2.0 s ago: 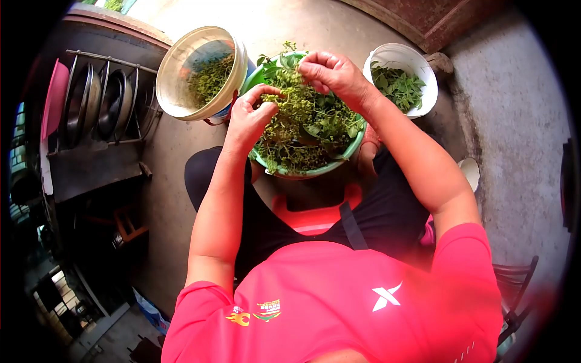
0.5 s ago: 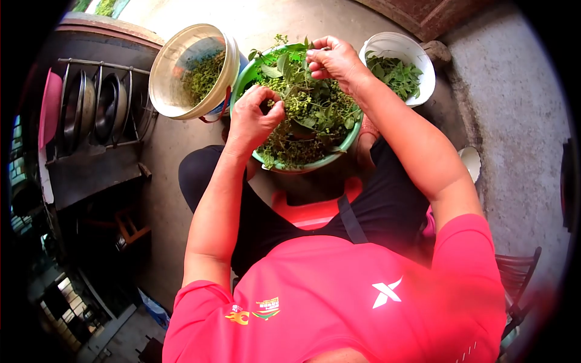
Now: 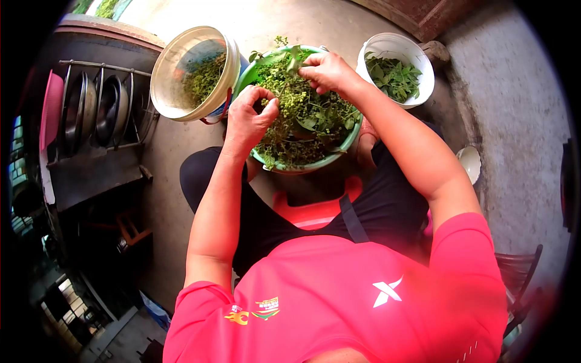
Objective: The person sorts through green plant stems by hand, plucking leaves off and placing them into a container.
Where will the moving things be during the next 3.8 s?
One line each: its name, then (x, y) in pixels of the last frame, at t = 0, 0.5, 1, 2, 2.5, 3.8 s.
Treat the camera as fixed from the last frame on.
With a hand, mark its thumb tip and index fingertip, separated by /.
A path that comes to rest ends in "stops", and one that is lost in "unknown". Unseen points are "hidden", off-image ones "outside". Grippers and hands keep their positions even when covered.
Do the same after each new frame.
large branching stem of green berries: (291, 102) (287, 93) (289, 94) (220, 95) (216, 90) (267, 101)
small green leaf sprig: (295, 59) (295, 38) (308, 47) (389, 20) hidden hidden
left hand: (274, 103)/(269, 100) (277, 101)/(273, 96) (276, 98)/(274, 96) (199, 90)/(200, 88) (194, 89)/(200, 81) (241, 91)/(240, 87)
right hand: (300, 71)/(300, 73) (292, 65)/(291, 67) (302, 61)/(301, 65) (375, 26)/(374, 33) (386, 56)/(389, 57) (336, 67)/(335, 64)

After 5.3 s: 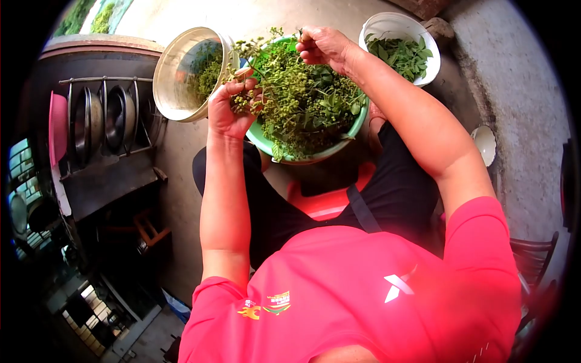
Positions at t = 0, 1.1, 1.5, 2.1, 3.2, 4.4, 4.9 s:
large branching stem of green berries: (265, 81) (250, 81) (253, 78) (240, 76) (215, 70) (250, 66) (255, 67)
left hand: (239, 86)/(251, 71) (223, 95)/(234, 84) (231, 92)/(241, 76) (214, 92)/(222, 73) (210, 78)/(221, 62) (228, 69)/(257, 61) (247, 68)/(262, 67)
right hand: (300, 35)/(298, 42) (281, 78)/(279, 76) (290, 52)/(299, 54) (276, 87)/(266, 80) (282, 46)/(279, 42) (285, 78)/(289, 77) (294, 77)/(297, 82)

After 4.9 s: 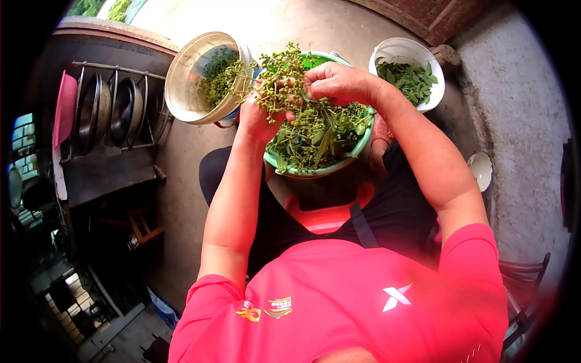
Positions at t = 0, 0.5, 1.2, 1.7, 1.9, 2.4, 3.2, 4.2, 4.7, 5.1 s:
large branching stem of green berries: (274, 80) (285, 90) (283, 94) (280, 96) (268, 96) (195, 77) (213, 74) stops
thin stalk with broad leaves: hidden hidden hidden hidden (333, 61) (349, 47) (380, 62) hidden hidden hidden
left hand: (265, 80)/(280, 80) (277, 88)/(287, 86) (287, 93)/(289, 84) (288, 94)/(287, 91) (275, 93)/(275, 86) (185, 72)/(193, 70) (272, 125)/(272, 125) (280, 115)/(279, 112) (293, 117)/(287, 114) (281, 109)/(279, 108)
right hand: (310, 94)/(312, 98) (312, 94)/(309, 91) (312, 93)/(317, 92) (321, 76)/(326, 72) (336, 51)/(339, 53) (356, 32)/(360, 40) (355, 36)/(343, 40) (308, 102)/(297, 95) (291, 111)/(305, 99) (300, 112)/(306, 104)

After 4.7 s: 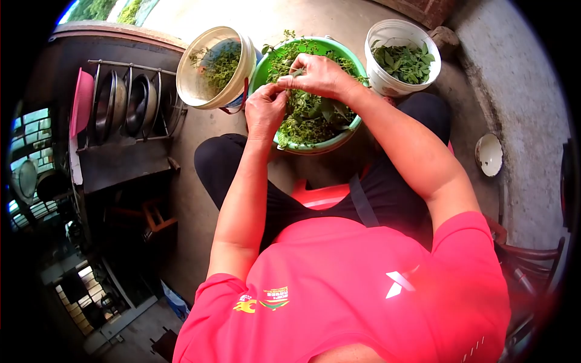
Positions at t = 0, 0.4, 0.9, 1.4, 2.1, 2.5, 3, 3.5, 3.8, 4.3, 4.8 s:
bunch of long green leaves: (298, 74) (303, 79) (307, 80) (318, 97) (307, 103) (312, 90) (330, 68) (333, 54) (366, 37) (359, 42) (318, 79)
small green berry sprig: hidden hidden hidden hidden hidden hidden hidden hidden (332, 80) (327, 68) (295, 62)
left hand: (287, 91)/(282, 90) (275, 85)/(274, 84) (276, 83)/(275, 83) (282, 88)/(281, 89) (276, 92)/(274, 88) (283, 89)/(281, 90) (273, 96)/(271, 100) (285, 95)/(280, 90) (335, 81)/(331, 71) (324, 64)/(315, 63) (295, 65)/(291, 68)
right hand: (281, 82)/(296, 74) (291, 85)/(298, 79) (295, 76)/(294, 80) (300, 75)/(303, 74) (292, 70)/(293, 75) (302, 52)/(302, 59) (337, 31)/(331, 35) (343, 15)/(342, 25) (381, 10)/(380, 17) (377, 12)/(369, 13) (306, 54)/(311, 56)

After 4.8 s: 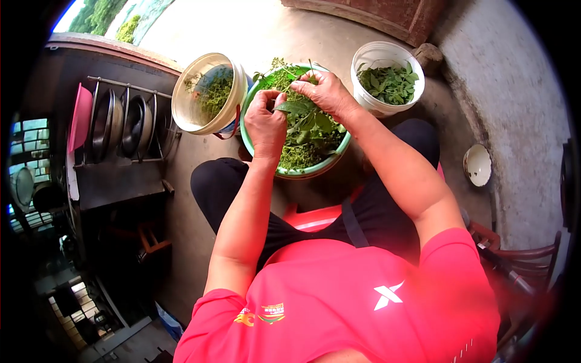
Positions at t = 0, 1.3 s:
bunch of long green leaves: (304, 107) (324, 73)
small green berry sprig: (282, 92) (193, 105)
left hand: (283, 95)/(279, 97) (184, 96)/(184, 100)
right hand: (293, 83)/(297, 85) (336, 43)/(330, 47)

